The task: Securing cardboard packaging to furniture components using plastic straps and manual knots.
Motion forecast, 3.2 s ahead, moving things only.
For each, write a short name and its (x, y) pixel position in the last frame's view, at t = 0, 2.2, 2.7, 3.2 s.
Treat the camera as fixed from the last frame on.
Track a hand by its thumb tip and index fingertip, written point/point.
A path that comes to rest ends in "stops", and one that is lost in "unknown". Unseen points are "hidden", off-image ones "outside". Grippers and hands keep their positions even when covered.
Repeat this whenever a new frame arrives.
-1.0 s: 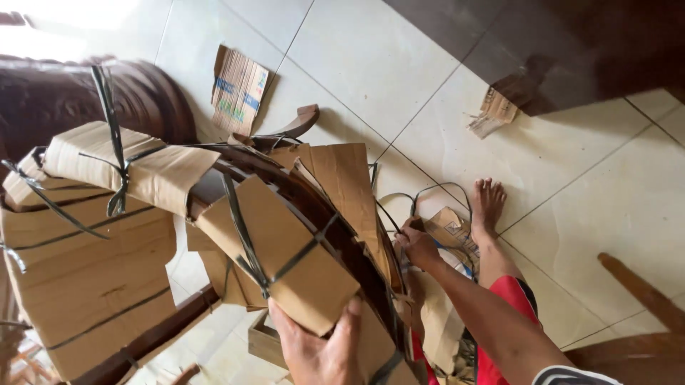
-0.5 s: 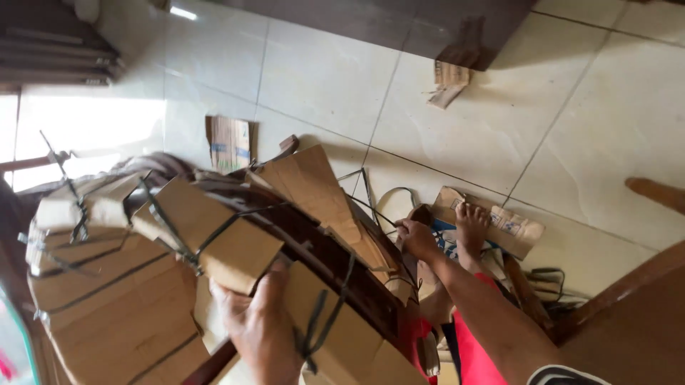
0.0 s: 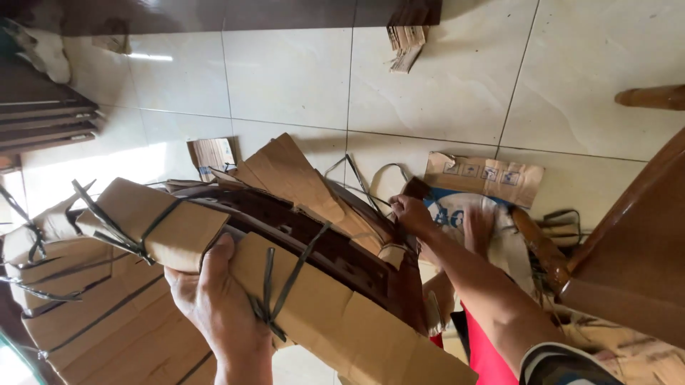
cardboard-wrapped wooden chair: (225, 278) (273, 327) (287, 317) (287, 317)
black plastic strap: (377, 199) (401, 186) (403, 192) (404, 177)
left hand: (222, 243)/(189, 232) (309, 323)/(288, 339) (426, 367)/(433, 364) (411, 256)/(409, 247)
right hand: (394, 205)/(390, 202) (416, 195)/(410, 198) (421, 203)/(418, 203) (423, 188)/(417, 188)

